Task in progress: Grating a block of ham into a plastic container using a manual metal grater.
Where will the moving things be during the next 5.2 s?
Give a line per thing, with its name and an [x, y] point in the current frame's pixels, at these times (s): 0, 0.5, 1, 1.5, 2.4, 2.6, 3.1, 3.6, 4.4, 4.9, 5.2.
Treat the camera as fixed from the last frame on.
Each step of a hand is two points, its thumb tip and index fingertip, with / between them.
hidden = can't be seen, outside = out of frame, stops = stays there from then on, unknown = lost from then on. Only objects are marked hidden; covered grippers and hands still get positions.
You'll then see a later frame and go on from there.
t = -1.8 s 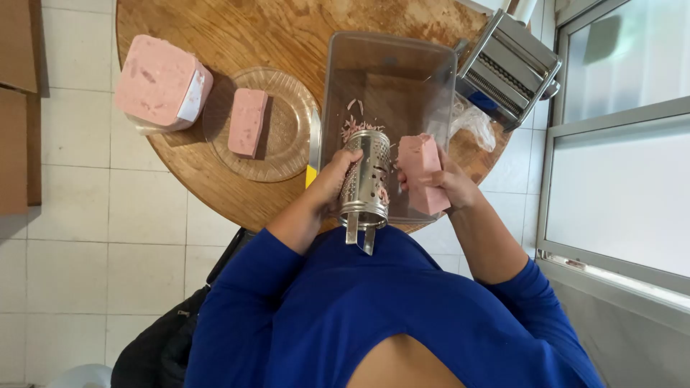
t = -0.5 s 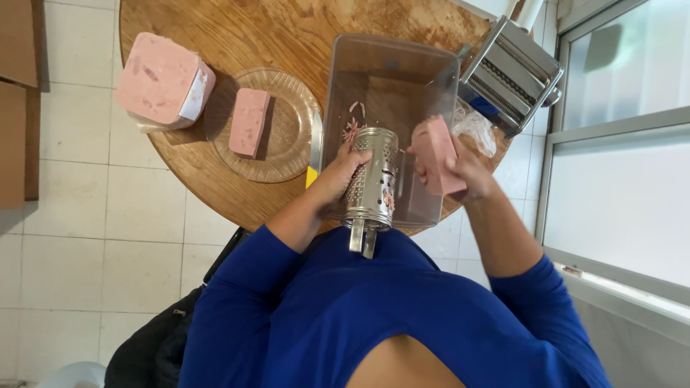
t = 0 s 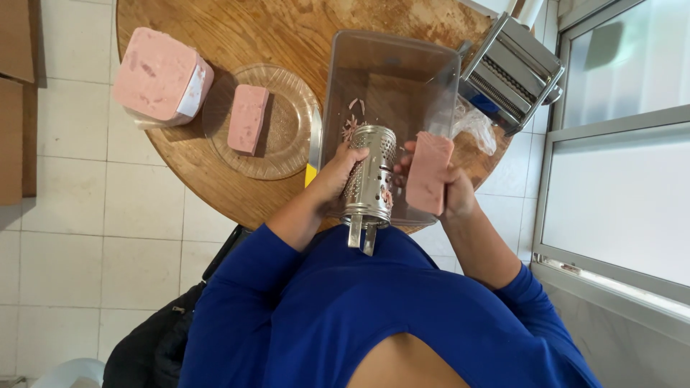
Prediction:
thick pink ham slab: [429, 172] [421, 180] [410, 175] [409, 188] [412, 178] [412, 169] [409, 177] [417, 167] [418, 175] [419, 168] [415, 154]
left hand: [369, 147]/[361, 145] [367, 146]/[360, 143] [371, 147]/[360, 141] [367, 151]/[360, 143] [367, 148]/[356, 138] [378, 151]/[357, 133] [381, 151]/[361, 133] [378, 150]/[358, 131] [382, 154]/[362, 130] [377, 151]/[359, 129] [383, 157]/[362, 132]
right hand: [440, 176]/[408, 142] [439, 167]/[411, 155] [408, 183]/[408, 139] [393, 192]/[393, 166] [410, 199]/[409, 162] [410, 187]/[407, 154] [407, 196]/[404, 167] [417, 184]/[415, 154] [416, 191]/[412, 161] [416, 185]/[407, 155] [412, 170]/[406, 142]

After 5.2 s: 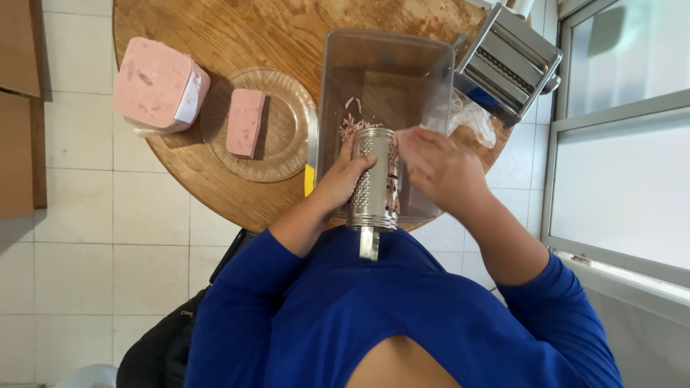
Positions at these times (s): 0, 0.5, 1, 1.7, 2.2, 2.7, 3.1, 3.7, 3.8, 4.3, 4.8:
thick pink ham slab: [415, 152] [415, 160] [416, 160] [409, 166] [408, 174] [415, 181] [417, 161] [416, 143] [418, 141] [414, 137] [410, 152]
left hand: [382, 156]/[361, 131] [380, 153]/[360, 128] [376, 152]/[358, 131] [383, 156]/[364, 138] [375, 154]/[362, 140] [368, 157]/[354, 141] [382, 161]/[365, 135] [373, 149]/[361, 133] [369, 147]/[356, 133] [378, 156]/[363, 135] [375, 156]/[357, 137]
right hand: [412, 168]/[405, 140] [411, 174]/[400, 150] [418, 176]/[407, 148] [410, 181]/[402, 153] [407, 190]/[400, 160] [406, 200]/[405, 163] [414, 180]/[416, 152] [412, 166]/[413, 137] [422, 159]/[421, 124] [407, 155]/[410, 124] [403, 169]/[406, 137]

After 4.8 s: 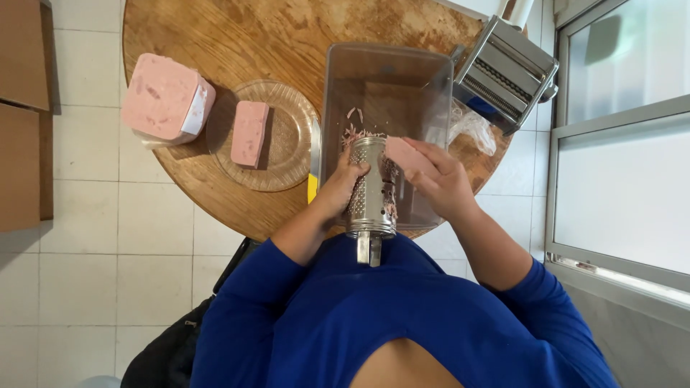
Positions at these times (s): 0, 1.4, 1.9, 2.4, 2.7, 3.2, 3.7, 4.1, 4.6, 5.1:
cylindrical metal grater: [372, 188] [367, 184] [363, 160] [365, 175] [364, 186] [362, 181] [369, 188] stops
thick pink ham slab: [411, 158] [414, 174] [425, 140] [419, 156] [406, 168] [408, 174] [421, 159] [408, 173] [406, 186] [405, 159]
left hand: [377, 162]/[360, 145] [362, 155]/[359, 144] [352, 121]/[363, 134] [362, 142]/[372, 157] [368, 157]/[360, 143] [362, 150]/[355, 138] [377, 161]/[363, 142] [377, 161]/[363, 137] [370, 158]/[356, 138] [377, 161]/[361, 140]
right hand: [404, 175]/[407, 144] [419, 186]/[414, 163] [432, 147]/[428, 127] [430, 163]/[424, 148] [411, 181]/[404, 156] [415, 185]/[408, 164] [428, 170]/[423, 146] [405, 187]/[402, 159] [404, 201]/[399, 171] [403, 170]/[399, 143]

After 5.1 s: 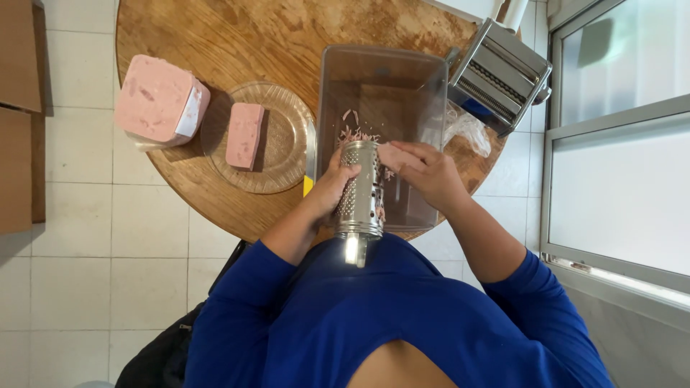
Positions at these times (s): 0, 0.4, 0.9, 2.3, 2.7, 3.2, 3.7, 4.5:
thick pink ham slab: [400, 160] [400, 180] [403, 179] [396, 179] [406, 158] [397, 168] [397, 183] [401, 175]
right hand: [398, 171]/[393, 144] [398, 191]/[391, 169] [405, 190]/[397, 171] [392, 190]/[381, 171] [400, 166]/[391, 150] [387, 174]/[380, 157] [392, 190]/[383, 173] [405, 184]/[391, 163]

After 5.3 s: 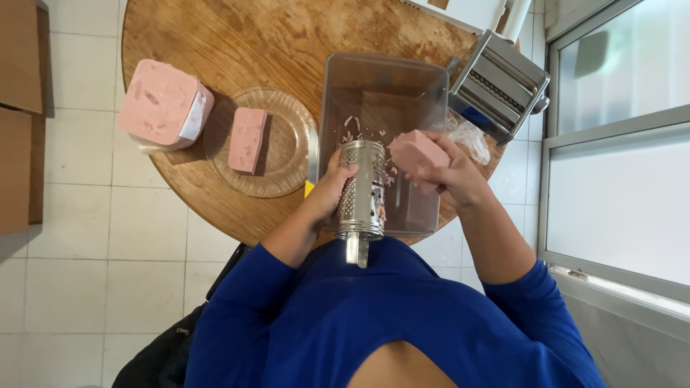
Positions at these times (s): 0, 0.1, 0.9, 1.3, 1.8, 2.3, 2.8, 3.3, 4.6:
thick pink ham slab: [418, 155] [415, 163] [410, 173] [418, 160] [412, 157] [404, 150] [406, 150] [404, 159] [399, 170]
right hand: [419, 171]/[421, 136] [421, 172]/[419, 142] [402, 170]/[404, 146] [410, 164]/[416, 137] [408, 162]/[414, 135] [403, 158]/[404, 131] [390, 158]/[397, 133] [398, 169]/[400, 144] [394, 179]/[388, 160]

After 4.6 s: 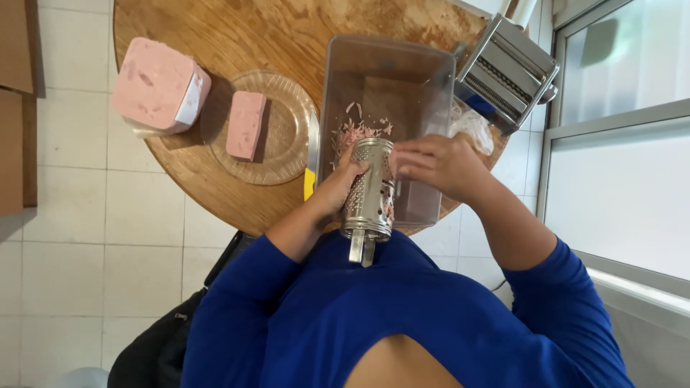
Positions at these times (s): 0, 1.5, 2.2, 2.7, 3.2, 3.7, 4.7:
thick pink ham slab: [404, 163] [404, 177] [398, 162] [393, 168] [396, 165] [393, 168] [395, 175]
left hand: [378, 161]/[366, 139] [367, 155]/[357, 134] [369, 160]/[355, 135] [365, 162]/[353, 145] [364, 170]/[352, 149] [362, 169]/[353, 150] [360, 166]/[352, 145]
right hand: [400, 172]/[393, 152] [393, 187]/[397, 163] [390, 169]/[395, 146] [386, 175]/[389, 158] [392, 171]/[393, 155] [389, 169]/[387, 161] [390, 182]/[391, 163]

